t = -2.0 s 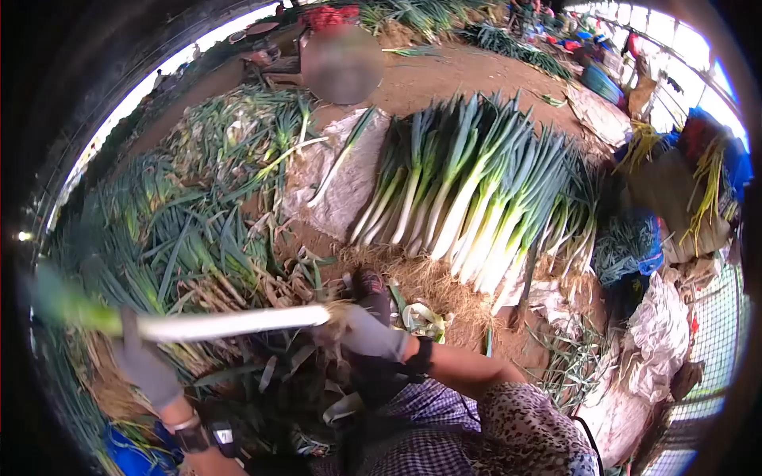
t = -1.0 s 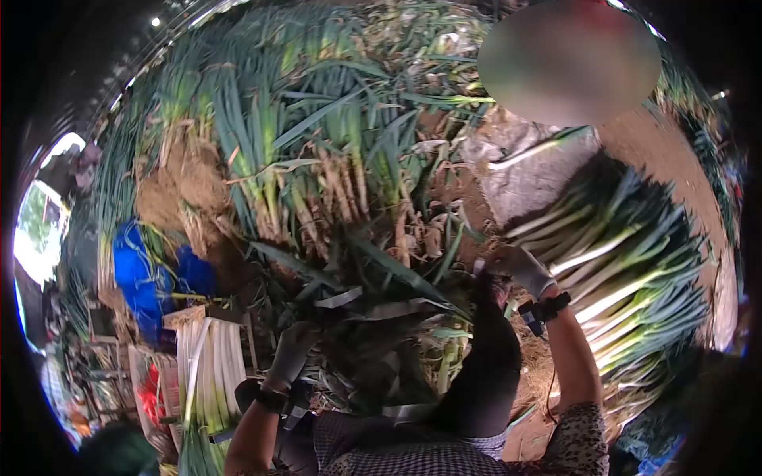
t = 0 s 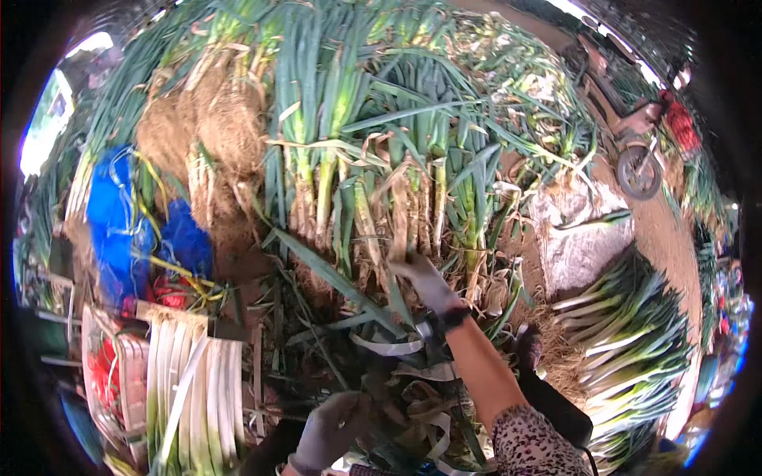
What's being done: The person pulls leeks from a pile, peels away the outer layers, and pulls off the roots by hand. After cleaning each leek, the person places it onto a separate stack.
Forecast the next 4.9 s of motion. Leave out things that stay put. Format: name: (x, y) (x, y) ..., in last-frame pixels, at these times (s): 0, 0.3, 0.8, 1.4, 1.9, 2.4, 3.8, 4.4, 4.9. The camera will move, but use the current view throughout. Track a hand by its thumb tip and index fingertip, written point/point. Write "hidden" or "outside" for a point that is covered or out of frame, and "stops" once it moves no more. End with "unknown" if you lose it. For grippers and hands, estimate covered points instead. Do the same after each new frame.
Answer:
leek with green leaves: (399, 190) (390, 267) (368, 385) (255, 345) (269, 388) (308, 397) (235, 414) (219, 414) (214, 425)
left hand: (368, 414)/(369, 399) (360, 421)/(360, 409) (323, 387)/(352, 381) (219, 403)/(235, 383) (255, 439)/(272, 391) (298, 412)/(293, 390) (245, 422)/(243, 404) (216, 417)/(214, 397) (218, 434)/(222, 406)
right hand: (390, 267)/(393, 250) (406, 369)/(399, 364) outside (377, 404)/(374, 387) (320, 429)/(326, 393) (323, 433)/(342, 396) outside/(379, 467) (477, 435)/(496, 388) (297, 460)/(267, 437)

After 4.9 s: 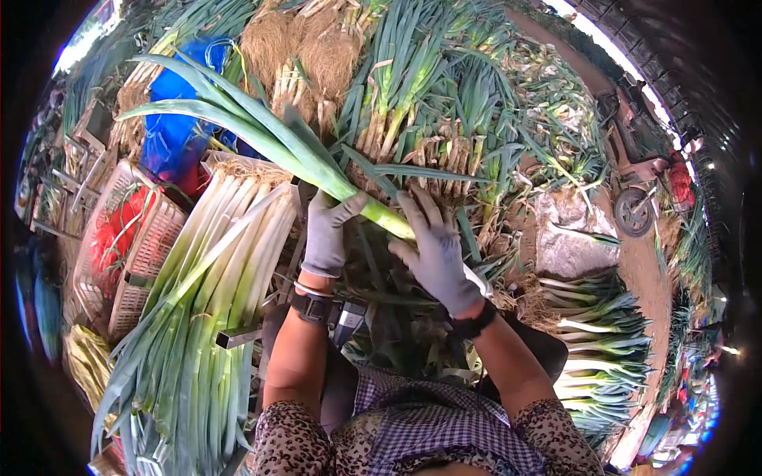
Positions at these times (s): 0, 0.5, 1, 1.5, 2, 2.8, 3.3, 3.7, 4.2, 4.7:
leek with green leaves: (345, 194) (356, 192) (360, 194) (350, 194) (377, 197) (361, 193) (365, 193) (355, 196) (368, 209) (359, 206)
left hand: (359, 191)/(356, 184) (371, 194)/(364, 183) (379, 195)/(364, 183) (363, 187)/(351, 177) (385, 187)/(369, 178) (372, 182)/(359, 176) (390, 199)/(389, 206) (378, 197)/(378, 205) (387, 204)/(387, 212) (376, 197)/(372, 206)
right hand: (397, 242)/(403, 197) (403, 257)/(395, 243) (395, 218)/(409, 206) (417, 238)/(421, 230) (412, 250)/(422, 223) (470, 276)/(472, 263) (430, 294)/(433, 283) (512, 375)/(513, 370) (463, 333)/(457, 326) (503, 377)/(512, 351)

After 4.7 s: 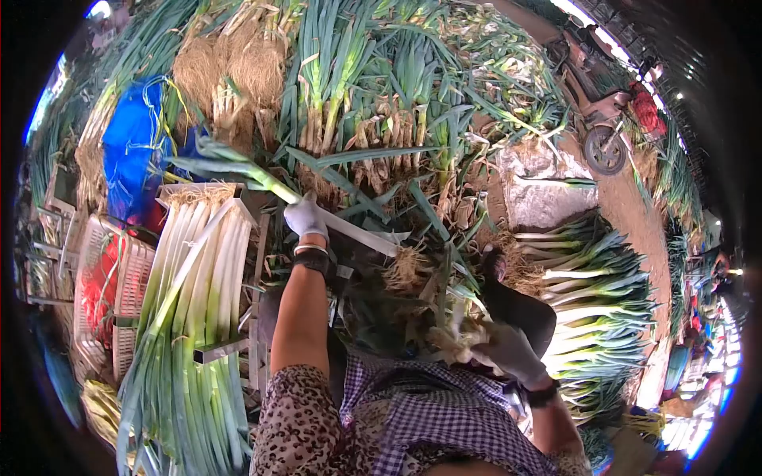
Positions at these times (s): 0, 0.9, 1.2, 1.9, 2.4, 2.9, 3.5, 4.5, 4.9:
leek with green leaves: (298, 202) (440, 163) (633, 227) hidden hidden hidden hidden hidden hidden
long cleaned leek: (175, 288) hidden hidden (156, 334) (141, 339) (147, 325) (142, 333) (157, 291) (172, 243)
left hand: (311, 190)/(310, 199) (415, 142)/(413, 138) (636, 265)/(642, 239) (147, 346)/(141, 336) (139, 355)/(130, 341) (144, 337)/(142, 338) (142, 353)/(141, 350) (170, 273)/(166, 255) (355, 230)/(355, 214)
right hand: (477, 345)/(482, 315) (520, 268)/(530, 244) (581, 306)/(579, 300) (556, 326)/(556, 324) (551, 247)/(547, 244) (476, 231)/(469, 222) (412, 273)/(409, 265) (375, 292)/(372, 275) (375, 283)/(374, 279)

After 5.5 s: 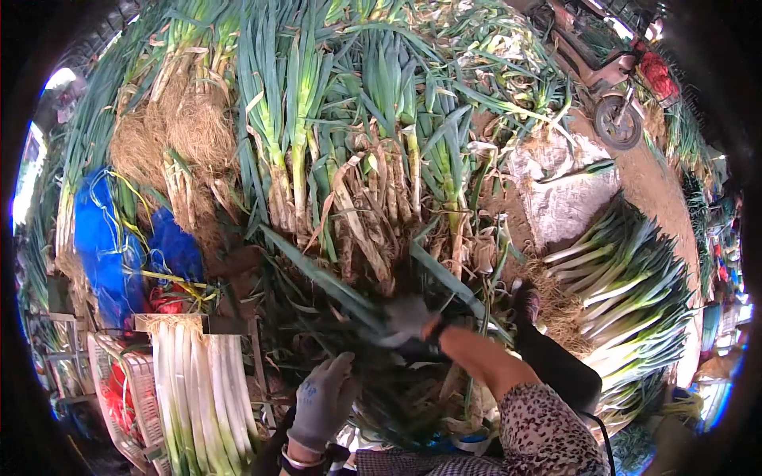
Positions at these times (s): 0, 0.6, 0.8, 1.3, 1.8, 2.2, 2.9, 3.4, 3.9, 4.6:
leek with green leaves: (411, 140) (412, 138) (412, 136) (441, 283) (319, 435) (231, 443) outside (217, 415) (209, 413) (214, 418)
left hand: (356, 380)/(351, 357) (372, 365)/(370, 347) (376, 364)/(374, 345) (384, 371)/(379, 353) (312, 341)/(314, 317) (262, 387)/(265, 359) (283, 433)/(271, 384) (261, 365)/(258, 332) (245, 370)/(233, 345) (257, 379)/(246, 348)
right hand: (385, 321)/(384, 301) (408, 215)/(402, 203) (408, 212)/(411, 206) (391, 349)/(386, 351) (402, 429)/(410, 399) (305, 402)/(305, 371) (356, 462)/(335, 445) (305, 411)/(293, 389) (414, 418)/(404, 397) (343, 401)/(342, 370)

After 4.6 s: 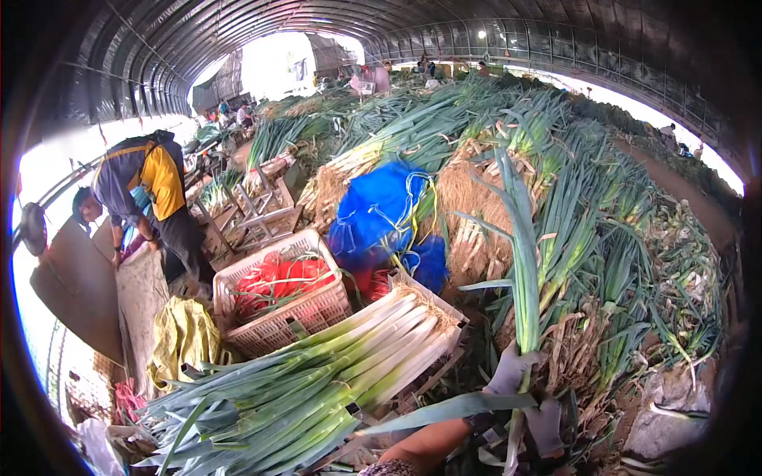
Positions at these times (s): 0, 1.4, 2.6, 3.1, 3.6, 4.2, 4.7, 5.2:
left hand: (541, 351)/(535, 341) (536, 341)/(550, 341) (541, 355)/(538, 339) (534, 342)/(527, 330) (537, 346)/(524, 333) (534, 349)/(534, 340) (523, 331)/(520, 328) (529, 330)/(519, 328)
right hand: (525, 409)/(539, 393) (533, 385)/(543, 368) (544, 389)/(552, 386) (555, 432)/(564, 415) (524, 397)/(534, 381) (540, 393)/(548, 387) (550, 430)/(561, 417) (524, 380)/(536, 371)

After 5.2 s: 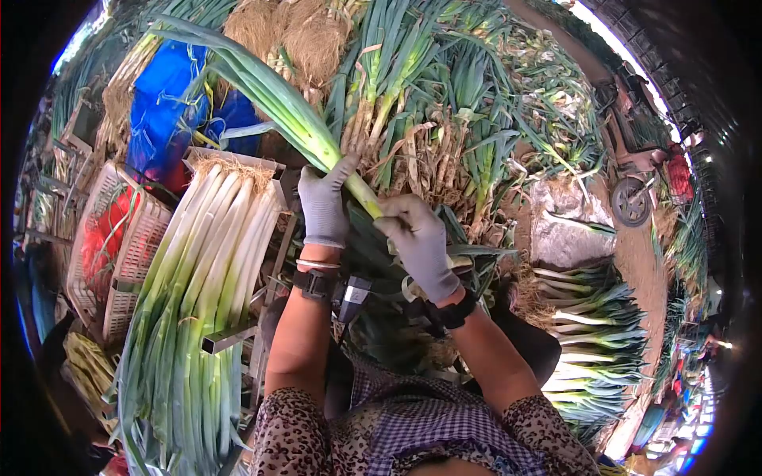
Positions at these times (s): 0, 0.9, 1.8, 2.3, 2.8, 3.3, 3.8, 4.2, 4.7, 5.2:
leek with green leaves: (342, 170) (345, 179) (355, 164) (330, 186) (327, 183) (337, 149) (335, 176) (297, 172) (314, 181) (320, 191)
left hand: (352, 156)/(340, 156) (355, 163)/(345, 158) (382, 176)/(384, 177) (354, 185)/(357, 188) (345, 178)/(344, 185) (350, 150)/(356, 151) (334, 166)/(341, 164) (302, 158)/(305, 159) (323, 170)/(315, 174) (334, 181)/(329, 185)
right hand: (373, 225)/(385, 209) (403, 229)/(409, 225) (406, 282)/(424, 275) (475, 357)/(482, 361) (514, 368)/(526, 355) (433, 275)/(439, 234) (437, 225)/(426, 217) (543, 289)/(540, 285) (435, 274)/(425, 277) (529, 357)/(522, 334)

